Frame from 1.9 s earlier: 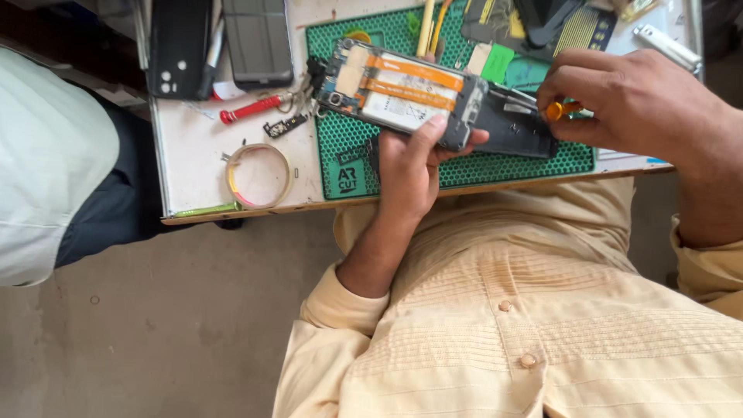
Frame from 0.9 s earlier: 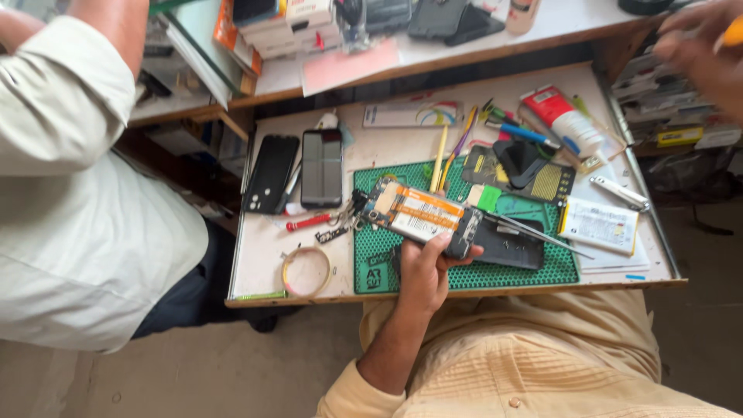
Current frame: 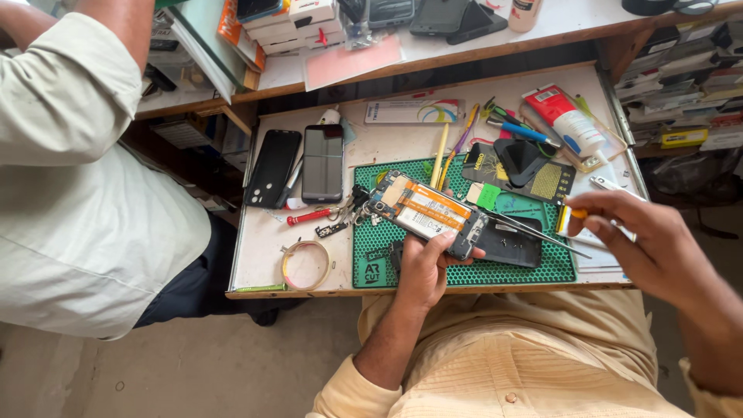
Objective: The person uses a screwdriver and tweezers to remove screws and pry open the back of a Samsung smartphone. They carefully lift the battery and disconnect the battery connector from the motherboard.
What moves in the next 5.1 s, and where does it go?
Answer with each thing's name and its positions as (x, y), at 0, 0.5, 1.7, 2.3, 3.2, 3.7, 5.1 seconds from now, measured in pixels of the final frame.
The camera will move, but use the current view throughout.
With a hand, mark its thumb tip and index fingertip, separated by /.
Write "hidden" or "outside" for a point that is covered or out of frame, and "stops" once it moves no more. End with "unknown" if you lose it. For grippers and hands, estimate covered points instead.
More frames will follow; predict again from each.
opened Samsung smartphone: (427, 215) (421, 217) (416, 199) (414, 200) (417, 201) stops
orange precision screwdriver: (580, 214) (600, 243) (501, 188) (479, 193) (476, 201) (484, 207) (489, 200)
left hand: (448, 235)/(447, 197) (441, 240)/(444, 202) (436, 224)/(450, 208) (436, 222)/(450, 208) (436, 225)/(452, 212) (439, 229)/(447, 199) (439, 228)/(453, 216)
right hand: (589, 225)/(576, 202) (600, 250)/(622, 231) (488, 209)/(517, 164) (471, 209)/(486, 171) (467, 222)/(481, 183) (476, 228)/(487, 179) (485, 221)/(492, 179)

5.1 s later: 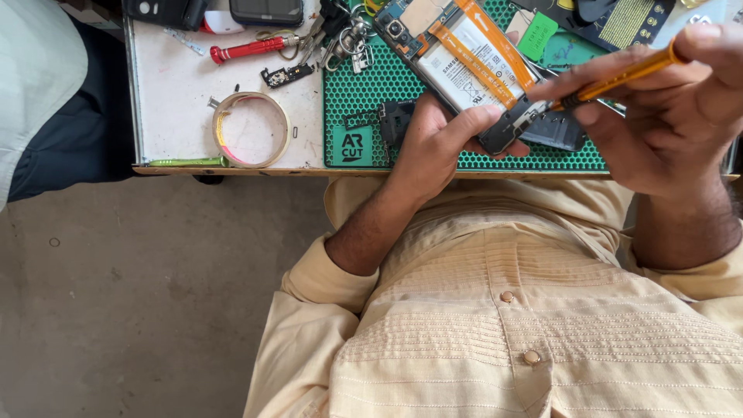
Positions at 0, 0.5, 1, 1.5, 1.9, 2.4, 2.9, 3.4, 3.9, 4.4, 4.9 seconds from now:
opened Samsung smartphone: (461, 67) (459, 65) (449, 60) (456, 61) (454, 63) (462, 64) (470, 57) (472, 52) (468, 58) stops
orange precision screwdriver: (620, 79) (651, 63) (656, 73) (668, 70) (669, 69) (678, 66) (681, 30) (670, 43) (662, 54) (647, 51) (645, 54)
left hand: (490, 111)/(507, 91) (487, 106)/(507, 79) (474, 102)/(496, 82) (482, 102)/(505, 87) (481, 105)/(504, 88) (486, 109)/(505, 81) (495, 105)/(513, 77) (496, 104)/(512, 80) (491, 109)/(508, 80) (494, 110)/(509, 89) (494, 113)/(511, 86)
right hand: (576, 110)/(682, 39) (593, 96)/(608, 66) (594, 94)/(611, 75) (619, 92)/(625, 80) (627, 87)/(636, 77) (630, 82)/(635, 76) (628, 66)/(670, 16) (616, 79)/outside (609, 83)/outside (598, 79)/(719, 1) (605, 80)/(674, 15)

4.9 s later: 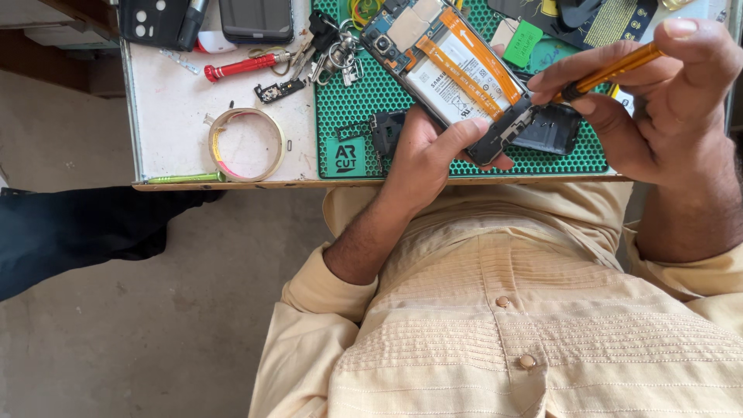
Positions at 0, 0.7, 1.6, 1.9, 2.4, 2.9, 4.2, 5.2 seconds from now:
orange precision screwdriver: (611, 72) (614, 85) (614, 81) (611, 88) (612, 86) (619, 76) (640, 69) (584, 105)
left hand: (477, 126)/(494, 99) (476, 123)/(492, 103) (476, 123)/(492, 103) (477, 122)/(488, 75) (477, 121)/(491, 92) (475, 120)/(492, 95) (479, 126)/(494, 77) (472, 124)/(487, 84)
right hand: (579, 94)/(630, 38) (577, 105)/(668, 43) (569, 114)/(679, 43) (577, 108)/(649, 41) (573, 110)/(669, 43) (569, 106)/(688, 34) (573, 109)/(701, 5) (551, 110)/(562, 99)

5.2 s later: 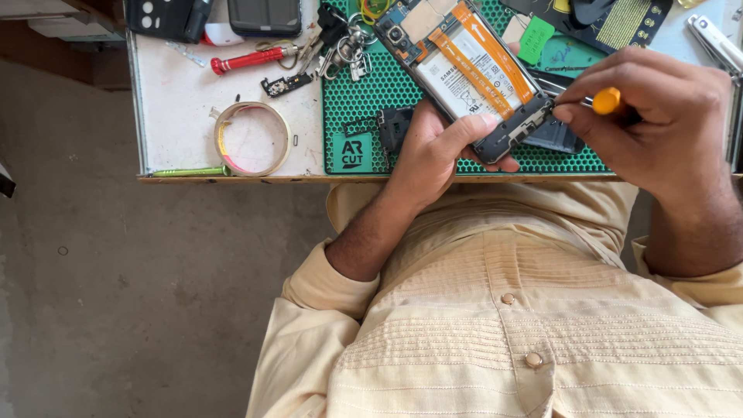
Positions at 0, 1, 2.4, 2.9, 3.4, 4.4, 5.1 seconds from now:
opened Samsung smartphone: (466, 71) (476, 61) (458, 58) (486, 74) (501, 73) (449, 68) (443, 61)
orange precision screwdriver: (601, 102) (569, 124) (627, 80) (553, 157) (529, 151) (581, 141) (652, 56)
left hand: (484, 120)/(501, 79) (504, 118)/(520, 95) (486, 101)/(501, 77) (499, 99)/(521, 76) (508, 109)/(514, 114) (453, 91)/(490, 62) (438, 67)/(483, 40)
right hand: (567, 107)/(578, 95) (563, 138)/(573, 96) (603, 92)/(604, 75) (529, 157)/(528, 120) (519, 159)/(527, 132) (543, 150)/(551, 140) (605, 70)/(632, 48)

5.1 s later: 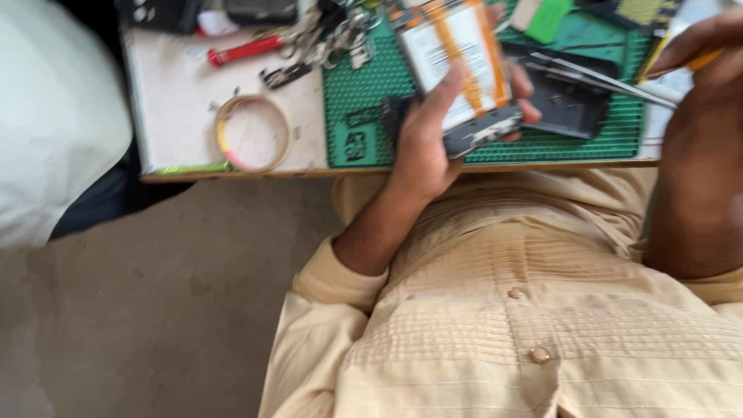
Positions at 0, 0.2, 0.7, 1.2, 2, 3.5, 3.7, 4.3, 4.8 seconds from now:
opened Samsung smartphone: (450, 60) (447, 58) (453, 59) (474, 70) (483, 72) (477, 73) (487, 77) (460, 64) (458, 65)
orange precision screwdriver: (697, 62) (696, 21) (618, 47) stops
curved metal tweezers: (604, 81) (604, 81) (609, 69) (614, 105) (624, 178) (601, 199) (630, 168) (622, 100) (624, 145)
left hand: (446, 69)/(494, 36) (448, 69)/(484, 20) (455, 68)/(489, 19) (459, 80)/(516, 54) (473, 91)/(525, 59) (468, 92)/(524, 85) (480, 98)/(529, 99) (442, 62)/(506, 51) (425, 57)/(493, 54)
right hand: (633, 67)/(665, 41) (662, 60)/(688, 29) (605, 86)/(621, 73) unknown

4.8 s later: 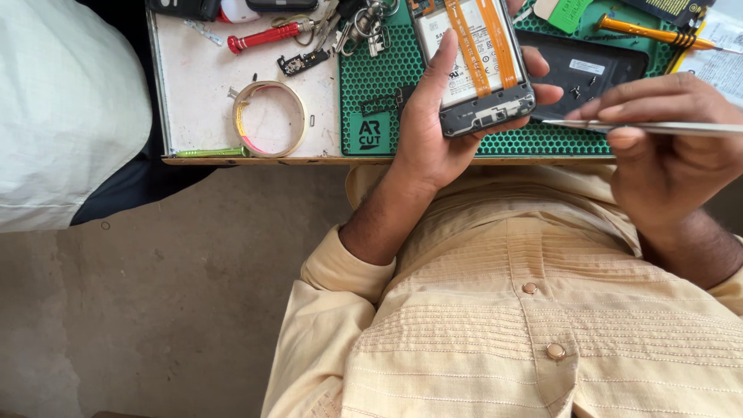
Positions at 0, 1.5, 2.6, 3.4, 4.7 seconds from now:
opened Samsung smartphone: (471, 46) (452, 48) (447, 57) (431, 65) (397, 61)
curved metal tweezers: (656, 128) (601, 157) (586, 133) (573, 131) (580, 197)
left hand: (434, 38)/(510, 35) (407, 43)/(486, 42) (404, 57)/(489, 54) (395, 89)/(470, 49) (429, 92)/(442, 50)
right hand: (612, 131)/(613, 111) (541, 136)/(561, 118) (527, 117)/(546, 107) (543, 146)/(553, 112) (498, 160)/(531, 144)

